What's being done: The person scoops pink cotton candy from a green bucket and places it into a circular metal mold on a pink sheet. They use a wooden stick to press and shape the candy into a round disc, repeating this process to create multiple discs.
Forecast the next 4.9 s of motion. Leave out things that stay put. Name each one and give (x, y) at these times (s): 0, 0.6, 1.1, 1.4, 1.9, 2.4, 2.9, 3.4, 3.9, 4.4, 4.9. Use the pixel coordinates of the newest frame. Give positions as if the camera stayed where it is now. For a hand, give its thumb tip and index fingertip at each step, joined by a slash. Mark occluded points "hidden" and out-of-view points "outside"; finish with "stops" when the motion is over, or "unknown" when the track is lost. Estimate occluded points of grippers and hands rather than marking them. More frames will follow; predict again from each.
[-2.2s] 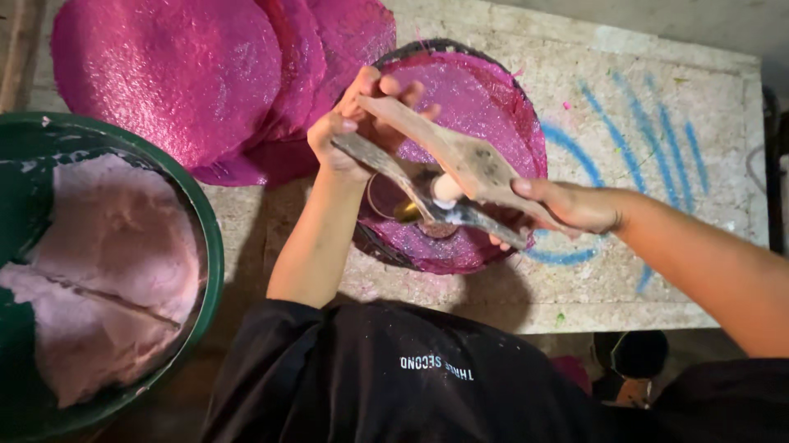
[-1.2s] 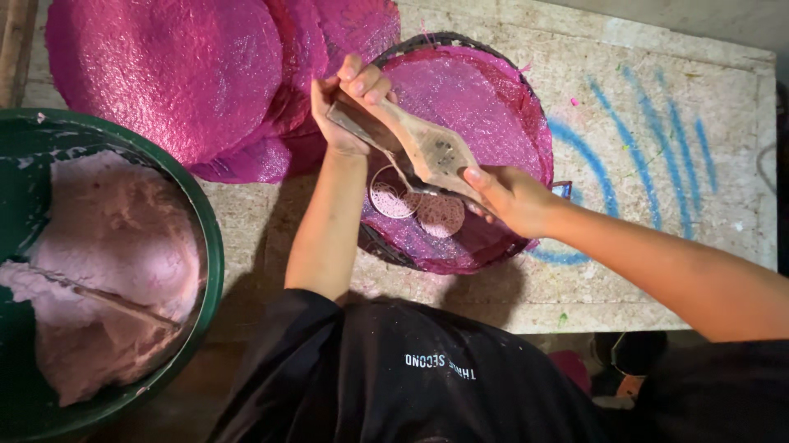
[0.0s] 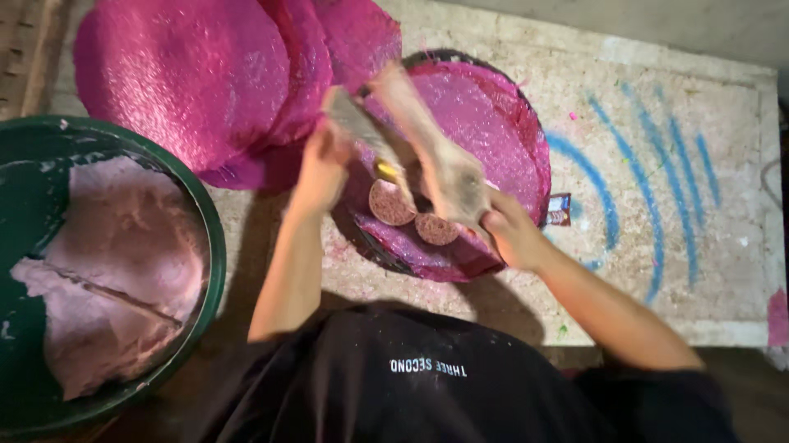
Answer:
wooden hand press with brass barrel: (432, 172) (564, 197) (442, 165) (417, 139) (419, 132) (408, 141) (414, 117) (434, 106) (549, 165) (609, 209) (432, 345)
white ring mold: (392, 201) (397, 150) (396, 165) (396, 165) (396, 165) (396, 165) (396, 165) (396, 162) (400, 163) (411, 143) (455, 93)
left hand: (345, 138)/(355, 105) (399, 180)/(376, 115) (347, 97)/(388, 80) (299, 70)/(333, 85) (312, 80)/(337, 93) (305, 71)/(331, 89) (313, 57)/(336, 71) (354, 123)/(359, 112) (402, 169)/(388, 126) (432, 171)/(411, 100) (443, 364)/(486, 305)
right hand: (486, 213)/(462, 216) (601, 255)/(534, 223) (503, 184)/(475, 220) (461, 144)/(465, 179) (456, 141)/(476, 169) (448, 145)/(462, 176) (449, 130)/(461, 150) (477, 133)/(476, 162) (567, 215)/(521, 223) (618, 258)/(566, 250) (517, 404)/(543, 336)

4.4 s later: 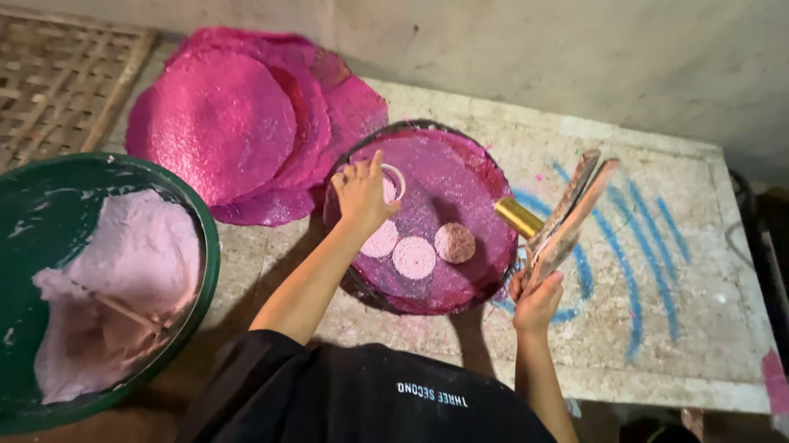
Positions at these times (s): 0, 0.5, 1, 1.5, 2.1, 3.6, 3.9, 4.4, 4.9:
wooden hand press with brass barrel: (552, 231) (374, 325) outside outside outside outside outside outside outside
white ring mold: (385, 185) (417, 147) stops
wooden scooping stick: (127, 311) (127, 311) (127, 311) (103, 257) (75, 192) outside outside outside outside
left hand: (399, 204)/(379, 144) (385, 345)/(424, 292) (105, 438)/(139, 401) outside outside outside outside outside outside
right hand: (564, 273)/(522, 272) (445, 372)/(469, 313) outside (7, 240)/outside (108, 197)/(105, 193) outside outside outside outside

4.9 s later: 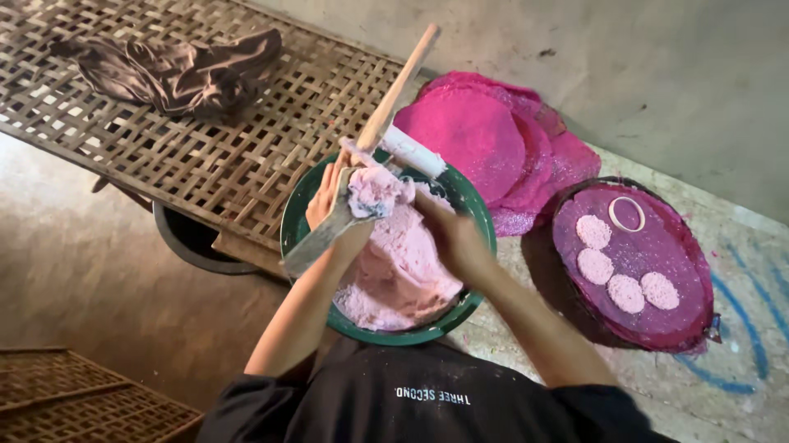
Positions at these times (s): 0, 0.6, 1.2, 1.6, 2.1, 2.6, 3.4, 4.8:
wooden hand press with brass barrel: (367, 172) (348, 158) (321, 150) (450, 258) (442, 280) (685, 294) (762, 318) (646, 227)
wooden scooping stick: (385, 172) (394, 211) (404, 215) (432, 236) stops
round tray lined with pink sheet: (632, 265) (632, 265) (632, 265) (632, 265) (632, 265) (637, 258) (608, 275) (620, 261)
left hand: (360, 188)/(341, 158) (349, 172)/(335, 132) (339, 195)/(335, 182) (413, 285)/(427, 276) (444, 314)/(464, 305) (563, 222)/(576, 202) (546, 298)/(518, 272) (583, 171)/(593, 162)
right hand: (426, 226)/(417, 195) (416, 249)/(414, 226) (436, 235)/(433, 208) (498, 254)/(522, 184) (483, 323)/(494, 265) (672, 369)/(647, 328) (735, 372)/(706, 330) (694, 242)/(667, 282)

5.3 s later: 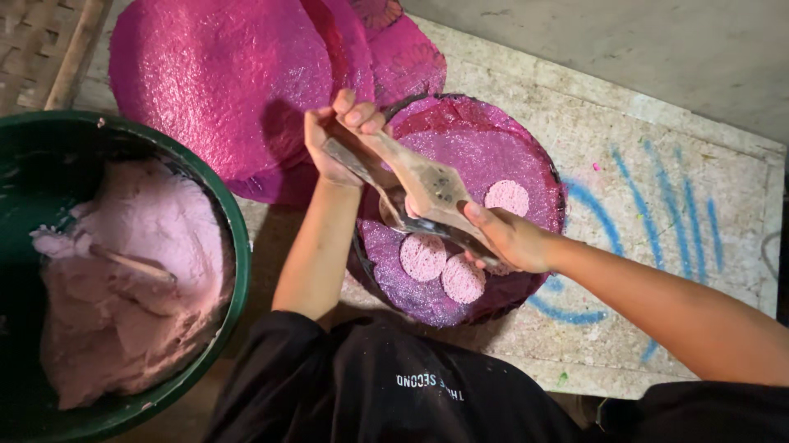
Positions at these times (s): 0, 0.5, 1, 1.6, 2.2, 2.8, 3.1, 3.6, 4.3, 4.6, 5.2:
wooden hand press with brass barrel: (419, 187) (425, 168) (427, 164) (453, 192) (622, 280) (537, 231) (508, 211) (503, 202) (493, 195) (495, 189) (503, 175)
white ring mold: (399, 209) (399, 209) (399, 209) (399, 209) (460, 198) (482, 230) (482, 230) (482, 230) (482, 230) (482, 230) (470, 231)
left hand: (321, 108)/(338, 113) (335, 85)/(355, 96) (349, 86)/(365, 96) (367, 179)/(373, 132) (435, 222)/(458, 148) (484, 165)/(499, 134) (424, 130)/(449, 149) (423, 142)/(440, 157) (416, 129)/(432, 149) (419, 119)/(438, 140) (456, 185)/(462, 172)
right hand: (471, 202)/(462, 244) (469, 199)/(465, 223) (475, 193)/(480, 232) (501, 249)/(463, 228) (632, 346)/(581, 283) (587, 280)/(542, 281) (551, 220)/(545, 258) (544, 219)/(552, 248) (531, 213)/(537, 242) (533, 204)/(535, 229) (543, 205)/(535, 224)

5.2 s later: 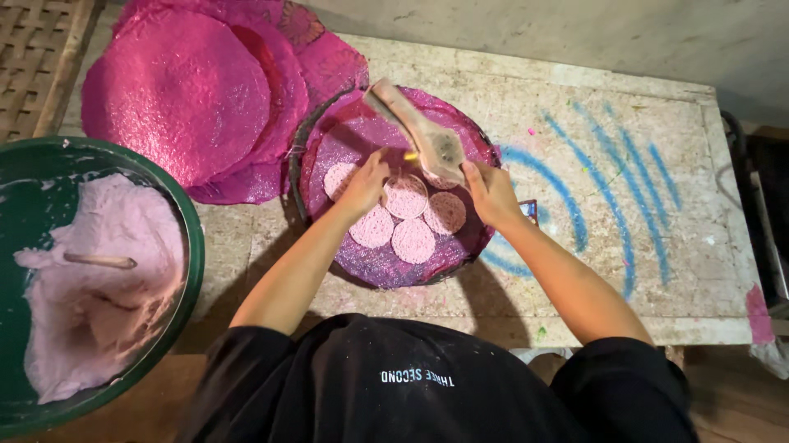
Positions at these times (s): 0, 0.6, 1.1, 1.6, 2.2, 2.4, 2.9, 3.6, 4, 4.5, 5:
wooden hand press with brass barrel: (429, 141) (526, 185) (549, 192) (419, 251) outside outside outside outside outside outside outside
white ring mold: (404, 196) (409, 193) (413, 189) (368, 110) stops
wooden scooping stick: (99, 261) (99, 261) (99, 261) (99, 261) (99, 261) (99, 261) hidden hidden (38, 213) (30, 176) (46, 269)
left hand: (389, 158)/(397, 149) (393, 200)/(402, 167) (425, 212)/(407, 155) (424, 311)/(451, 242) outside/(169, 419) outside outside outside outside outside outside
right hand: (468, 161)/(471, 183) (547, 227)/(510, 230) (566, 239)/(526, 241) (474, 298)/(478, 261) outside/(235, 435) (51, 421)/(87, 370) outside outside (56, 242)/(54, 208) (50, 180)/(47, 183) (31, 281)/(43, 279)

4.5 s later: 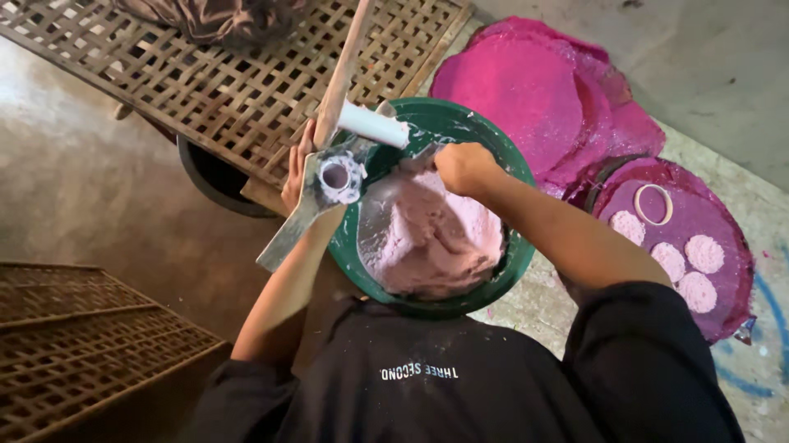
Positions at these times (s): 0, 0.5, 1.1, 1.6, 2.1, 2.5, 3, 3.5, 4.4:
wooden hand press with brass barrel: (333, 158) (338, 147) (391, 186) (377, 121) (377, 118) (406, 166) (409, 167) (398, 142) (351, 153)
wooden scooping stick: (429, 156) (426, 226) (502, 201) (415, 164) (413, 168) (435, 175) (442, 185) (440, 149) (473, 99)
left hand: (350, 154)/(317, 123) (354, 151)/(332, 121) (406, 202)/(410, 175) (384, 144)/(364, 102) (384, 137)/(371, 98) (421, 179)/(416, 135) (421, 181)/(422, 133) (398, 162)/(378, 107) (353, 194)/(365, 167)
right hand: (450, 166)/(435, 165) (434, 232)/(426, 232) (441, 216)/(440, 203) (445, 214)/(438, 176) (444, 207)/(441, 179) (466, 202)/(463, 195) (468, 205)/(470, 198) (479, 210)/(476, 183) (524, 145)/(515, 113)

